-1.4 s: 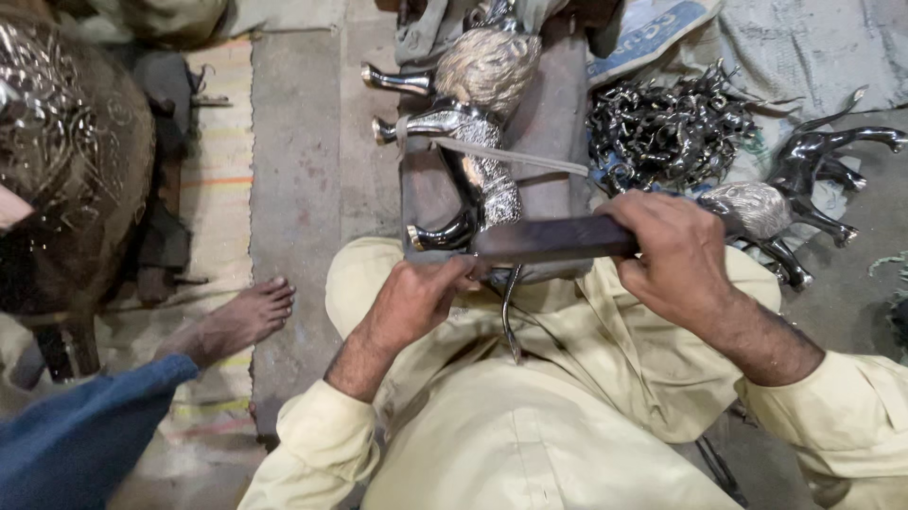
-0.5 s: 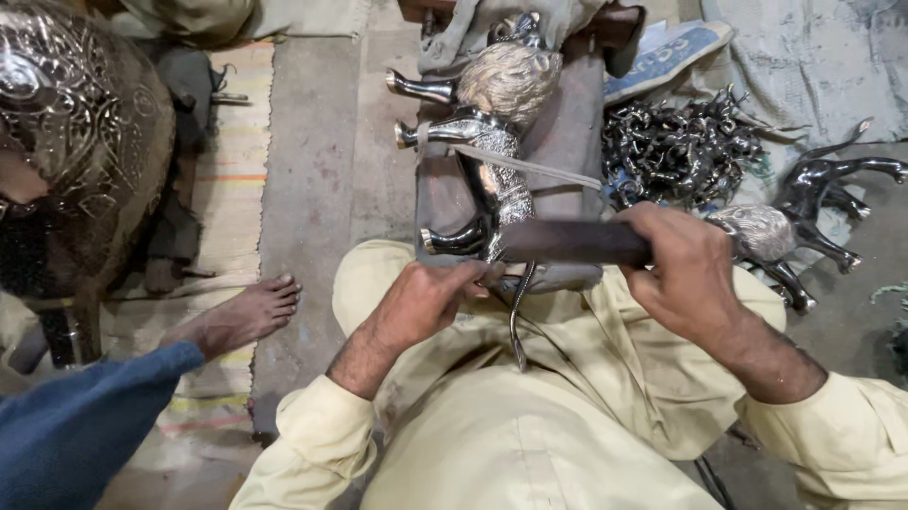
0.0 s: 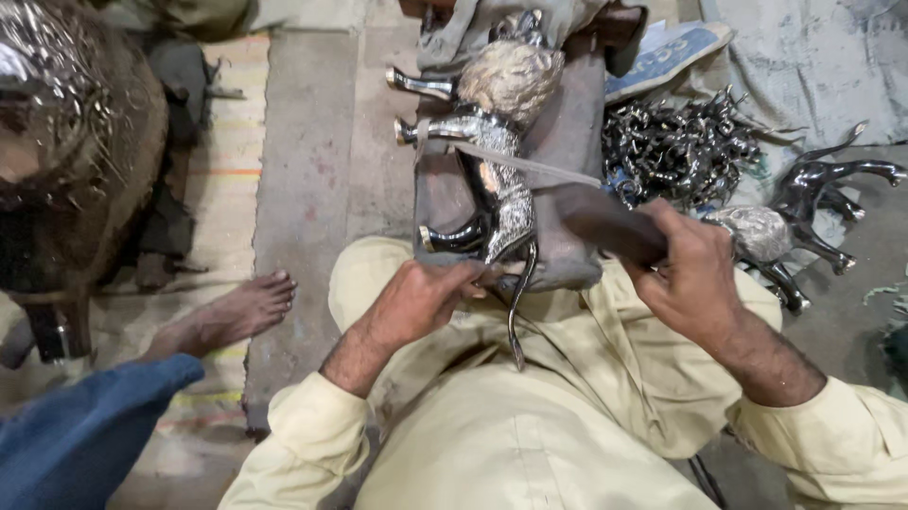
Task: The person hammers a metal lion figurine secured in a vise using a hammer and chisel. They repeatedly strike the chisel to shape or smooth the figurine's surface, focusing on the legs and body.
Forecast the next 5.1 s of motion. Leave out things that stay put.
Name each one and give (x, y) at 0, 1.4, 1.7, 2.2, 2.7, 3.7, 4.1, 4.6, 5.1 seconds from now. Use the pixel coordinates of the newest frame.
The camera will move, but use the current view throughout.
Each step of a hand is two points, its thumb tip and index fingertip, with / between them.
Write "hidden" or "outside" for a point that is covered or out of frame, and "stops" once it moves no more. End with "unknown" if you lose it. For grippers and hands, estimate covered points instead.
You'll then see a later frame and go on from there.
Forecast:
dark wooden striking bar: (638, 238) (621, 255) (630, 263) (628, 268) (607, 270) (627, 314) (632, 312) (638, 309) (629, 317)
small thin chisel: (487, 273) (488, 278) (483, 283) (479, 286) (405, 210) (505, 294) (510, 291) stops
left hand: (451, 294)/(483, 266) (451, 300)/(482, 275) (450, 296)/(482, 274) (445, 299)/(482, 276) (422, 242)/(417, 214) (488, 311)/(510, 286) (491, 308)/(519, 280) (492, 309)/(522, 278) (491, 314)/(511, 285)
right hand: (627, 250)/(629, 215) (637, 259)/(622, 229) (644, 273)/(622, 244) (639, 283)/(624, 250) (595, 317)/(595, 280) (636, 330)/(631, 293) (637, 329)/(637, 291) (643, 327)/(643, 293) (638, 341)/(639, 309)

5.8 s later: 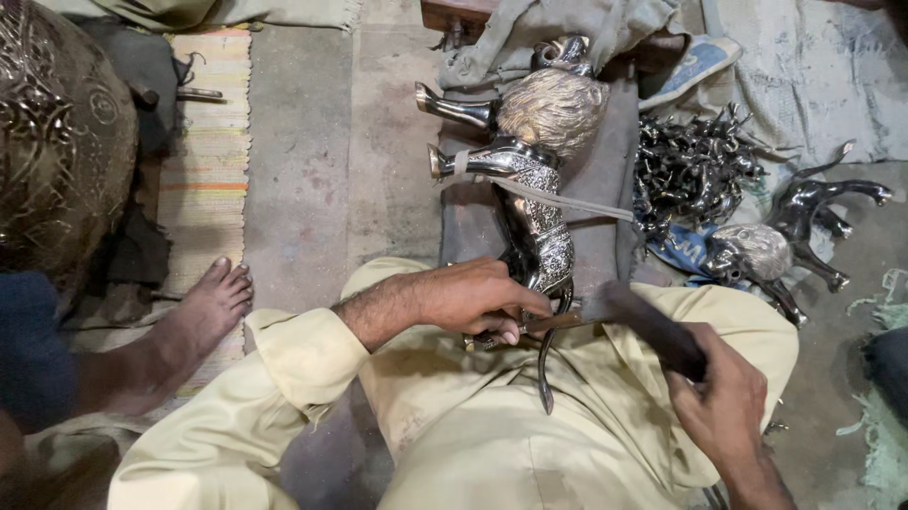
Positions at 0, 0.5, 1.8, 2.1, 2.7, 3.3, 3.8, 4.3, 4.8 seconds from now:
dark wooden striking bar: (670, 340) (647, 347) (659, 291) (657, 281) (650, 292) (618, 290) (613, 278) (655, 265) (665, 255)
small thin chisel: (546, 323) (538, 315) (529, 289) (525, 289) (508, 285) (527, 263) (557, 235) (552, 243) (545, 241)
left hand: (519, 338)/(550, 314) (519, 334)/(550, 307) (514, 318)/(521, 286) (514, 318)/(519, 288) (502, 311)/(506, 281) (534, 283)/(525, 249) (547, 261)/(553, 226) (533, 254)/(550, 234) (530, 253)/(541, 232)
right hand: (671, 367)/(680, 335) (661, 377)/(662, 339) (658, 310)/(656, 267) (658, 298)/(661, 260) (653, 314)/(650, 274) (603, 330)/(601, 294) (604, 318)/(612, 295) (654, 287)/(673, 259) (649, 275)/(676, 262)

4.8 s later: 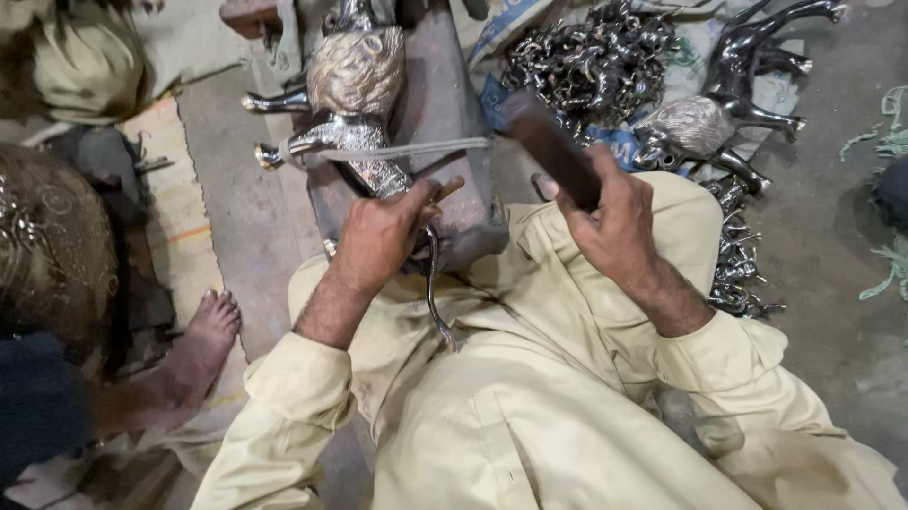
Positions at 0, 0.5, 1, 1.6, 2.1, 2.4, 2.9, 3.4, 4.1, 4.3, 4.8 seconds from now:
dark wooden striking bar: (565, 163) (562, 188) (565, 187) (566, 186) (570, 185) (562, 182) (554, 177) (546, 176) (553, 182) stops
small thin chisel: (443, 193) (439, 198) (431, 201) (430, 216) (430, 217) (430, 216) (430, 217) (430, 215) (431, 222) (424, 229) (423, 236)
left hand: (434, 209)/(433, 187) (429, 214)/(433, 190) (419, 220)/(429, 196) (413, 228)/(429, 196) (415, 231)/(432, 198) (410, 239)/(431, 202) (415, 230)/(427, 203) (413, 237)/(423, 204) (407, 245)/(421, 208) (413, 247)/(420, 216) (414, 255)/(420, 228)
right hand: (556, 189)/(578, 166) (571, 200)/(565, 167) (578, 196)/(563, 162) (575, 190)/(561, 164) (584, 198)/(566, 166) (578, 197)/(559, 163) (568, 189)/(553, 161) (564, 191)/(553, 160) (567, 191)/(548, 162) (565, 201)/(546, 172) (560, 198)/(540, 170)

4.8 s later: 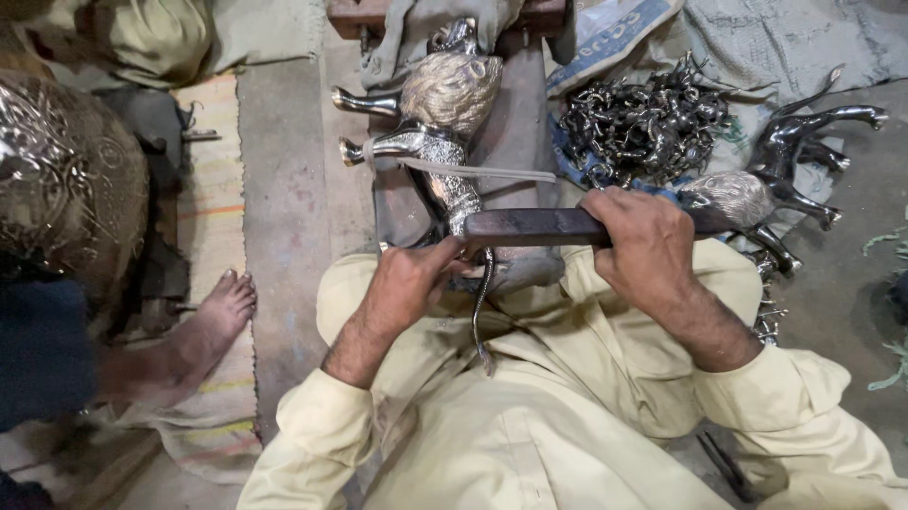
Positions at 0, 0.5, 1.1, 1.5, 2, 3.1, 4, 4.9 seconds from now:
dark wooden striking bar: (596, 225) (595, 221) (594, 208) (579, 194) (583, 177) (585, 219) (589, 222) (603, 196)
left hand: (451, 271)/(464, 245) (443, 272)/(465, 243) (454, 268)/(461, 240) (459, 271)/(463, 241) (458, 277)/(462, 242) (461, 286)/(460, 259) (460, 295)/(463, 262) (452, 294)/(458, 263)
right hand: (605, 239)/(592, 209) (608, 232)/(592, 203) (603, 218)/(591, 188) (588, 215)/(588, 185) (575, 211)/(594, 192) (593, 223)/(575, 199) (600, 230)/(578, 199) (583, 227)/(594, 202)

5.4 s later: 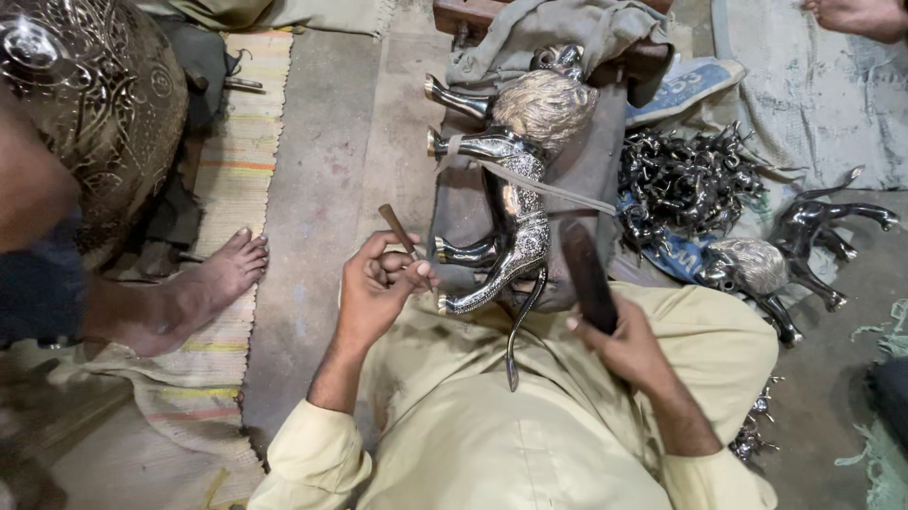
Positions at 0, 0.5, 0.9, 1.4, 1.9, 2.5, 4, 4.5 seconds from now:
dark wooden striking bar: (592, 283) (529, 330) (596, 318) (655, 336) (674, 327) (720, 170) (699, 149) (695, 138)
small thin chisel: (404, 238) (442, 251) (507, 253) (455, 236) (548, 211) (557, 201) (561, 209) (556, 212)
left hand: (422, 264)/(417, 241) (453, 261)/(448, 244) (525, 277)/(521, 261) (476, 262)/(470, 241) (558, 230)/(554, 206) (550, 225)/(553, 206) (560, 232)/(558, 205) (558, 233)/(554, 216)
right hand: (570, 327)/(579, 314) (519, 366)/(530, 363) (580, 357)/(587, 348) (623, 349)/(627, 343) (648, 344)/(648, 324) (712, 194)/(699, 145) (699, 179)/(696, 131) (707, 167)/(704, 122)

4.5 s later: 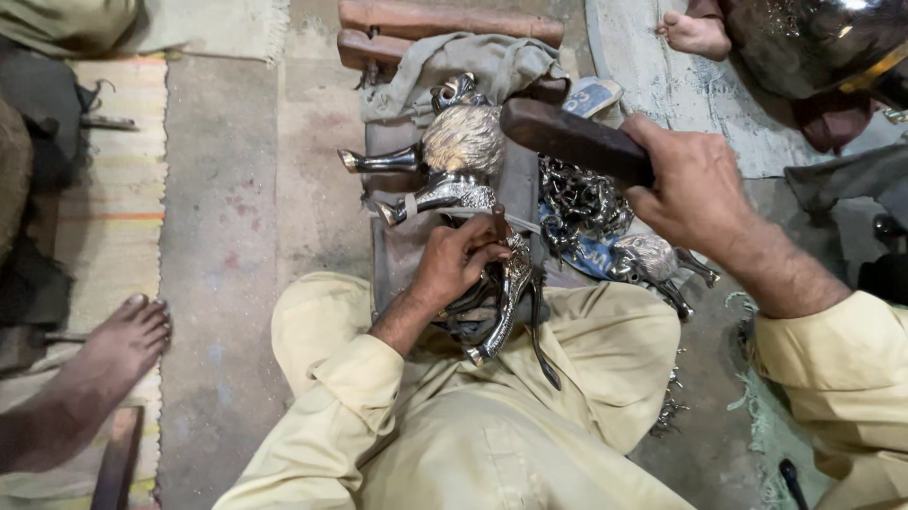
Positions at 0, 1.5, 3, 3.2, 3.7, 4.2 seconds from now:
dark wooden striking bar: (617, 156) (662, 191) (672, 201) (672, 202) (662, 218) (655, 218)
small thin chisel: (499, 227) (501, 238) (514, 238) (522, 237) stops
left hand: (503, 246)/(498, 231) (498, 253)/(504, 216) (510, 258)/(510, 233) (510, 260)/(517, 241) stops
right hand: (629, 182)/(623, 142) (642, 206)/(632, 180) (662, 211)/(650, 189) (663, 221)/(653, 193) (656, 237)/(643, 199) (653, 237)/(643, 199)

